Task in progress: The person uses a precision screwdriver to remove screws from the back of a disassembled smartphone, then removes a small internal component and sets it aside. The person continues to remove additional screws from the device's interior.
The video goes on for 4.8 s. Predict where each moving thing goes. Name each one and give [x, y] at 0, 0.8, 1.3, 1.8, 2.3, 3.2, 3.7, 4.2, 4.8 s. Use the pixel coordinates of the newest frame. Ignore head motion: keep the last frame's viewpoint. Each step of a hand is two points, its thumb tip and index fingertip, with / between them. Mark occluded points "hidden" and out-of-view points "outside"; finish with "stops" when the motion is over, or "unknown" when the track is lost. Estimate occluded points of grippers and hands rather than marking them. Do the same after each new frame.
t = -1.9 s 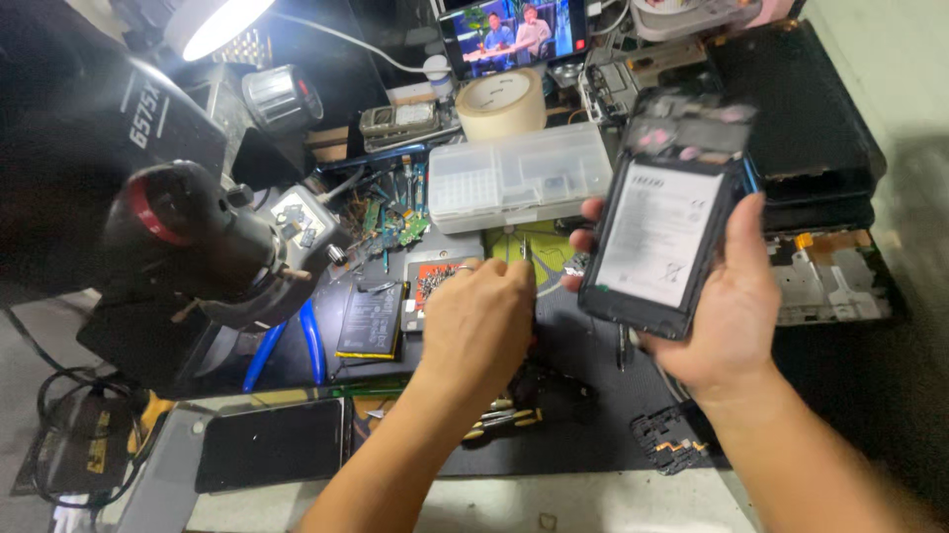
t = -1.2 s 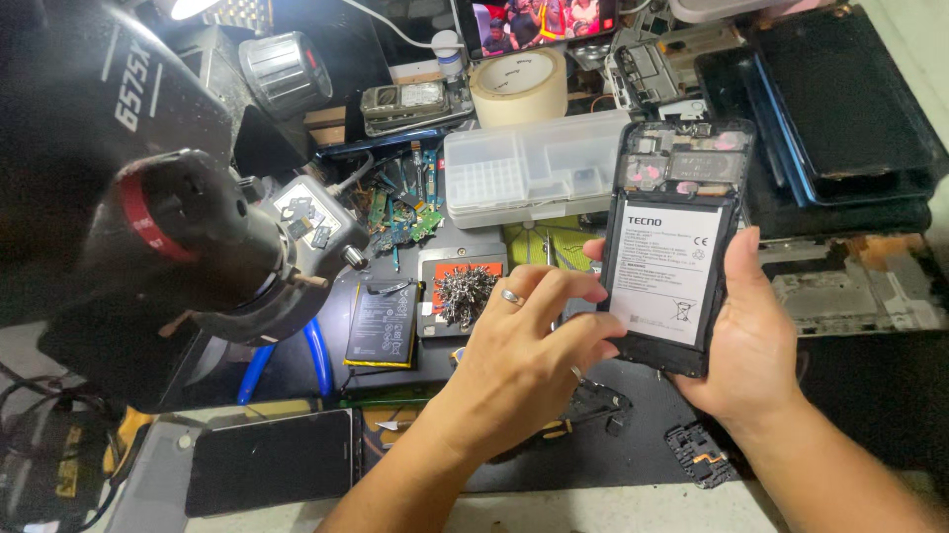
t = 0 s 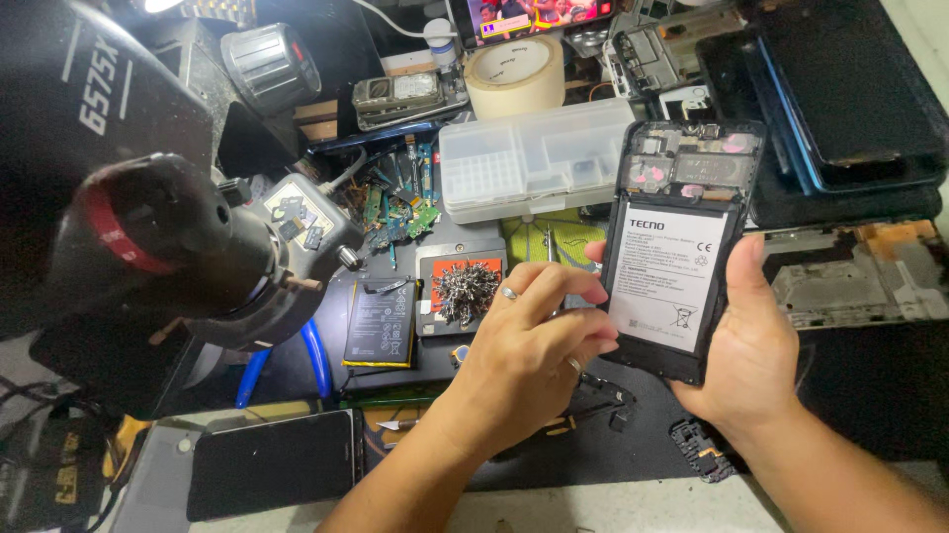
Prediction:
opened TECNO smartphone with white battery: [676, 252] [678, 250] [683, 248] [676, 256] [655, 261] [664, 255] [673, 253] [678, 251] [692, 245]
left hand: [602, 353]/[605, 335] [599, 349]/[609, 328] [596, 348]/[613, 328] [600, 345]/[610, 319] [594, 356]/[609, 335] [598, 363]/[611, 335] [610, 357]/[621, 327] [614, 352]/[632, 314] [622, 352]/[631, 298]
right hand: [768, 240]/[634, 220] [768, 236]/[635, 218] [775, 230]/[641, 218] [757, 226]/[634, 224] [738, 238]/[622, 236] [750, 232]/[626, 234] [765, 226]/[636, 228] [774, 224]/[642, 223] [791, 221]/[652, 212]

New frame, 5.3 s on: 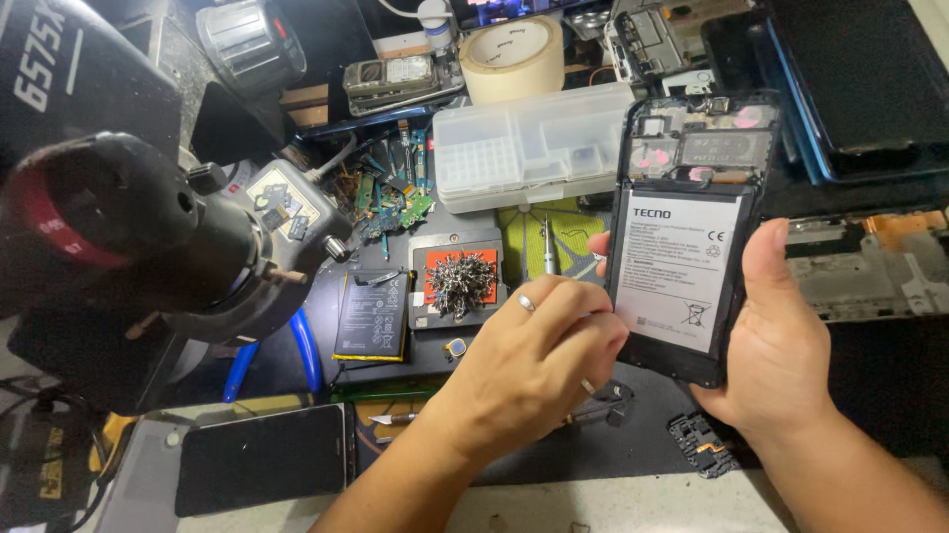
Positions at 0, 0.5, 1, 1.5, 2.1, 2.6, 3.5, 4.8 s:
opened TECNO smartphone with white battery: [685, 240] [596, 308] [598, 306] [589, 284] [588, 288] [559, 311] stops
left hand: [609, 355]/[614, 330] [567, 430]/[565, 406] [570, 378]/[591, 353] [553, 332]/[557, 313] [564, 339]/[572, 320] [578, 374]/[587, 359] [568, 388]/[576, 358] [543, 414]/[558, 360]
right hand: [788, 223]/[638, 214] [640, 268]/[554, 290] [636, 279]/[585, 285] [634, 259]/[587, 260] [621, 302]/[632, 217] [684, 280]/[672, 253] [589, 379]/[575, 355] [566, 384]/[560, 366]

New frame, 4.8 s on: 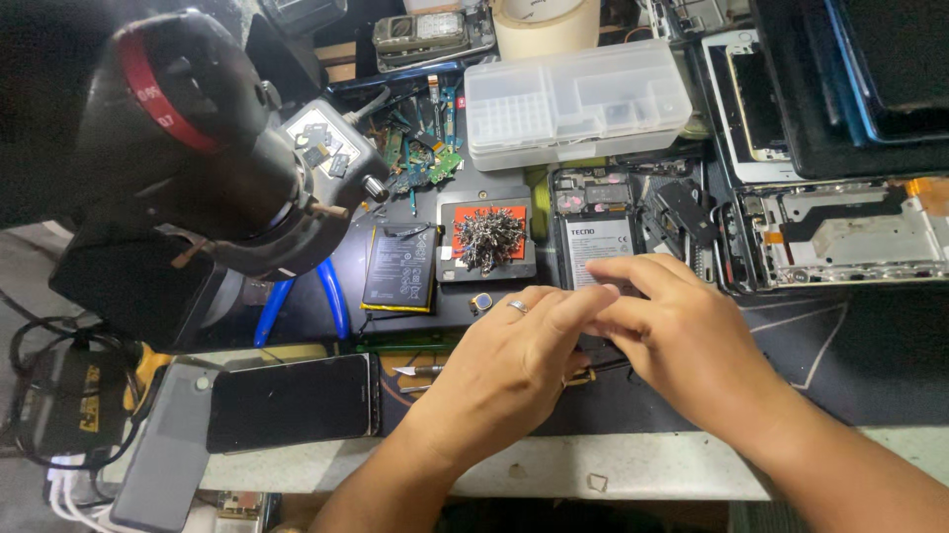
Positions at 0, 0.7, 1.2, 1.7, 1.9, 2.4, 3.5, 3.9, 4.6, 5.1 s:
left hand: [579, 355]/[602, 295] [576, 335]/[606, 270] [586, 347]/[597, 276] [590, 336]/[585, 307] [590, 326]/[586, 309] [589, 340]/[597, 313] [598, 343]/[594, 320] [593, 343]/[590, 315] [598, 350]/[596, 328] [595, 348]/[584, 334]
right hand: [600, 331]/[595, 313] [621, 333]/[600, 287] [609, 315]/[613, 295] [607, 320]/[605, 302] [606, 317]/[609, 300] [620, 319]/[599, 273] [627, 300]/[611, 262] [609, 352]/[583, 275] [605, 349]/[596, 234] [608, 344]/[591, 257]

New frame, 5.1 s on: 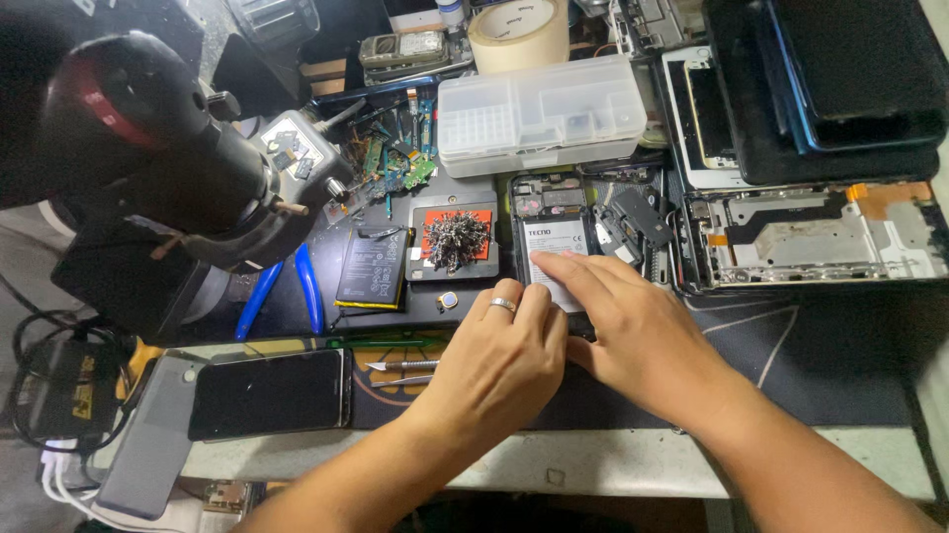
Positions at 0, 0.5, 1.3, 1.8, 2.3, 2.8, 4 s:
left hand: [549, 341]/[538, 328] [549, 339]/[550, 317] [546, 354]/[562, 269] [545, 345]/[550, 266] [545, 346]/[552, 258] [539, 341]/[544, 248] [548, 344]/[539, 324]
right hand: [564, 338]/[542, 254] [566, 338]/[550, 280] [563, 330]/[553, 303] [560, 329]/[550, 301] [564, 325]/[557, 299] [553, 312]/[551, 296] [563, 353]/[545, 275]

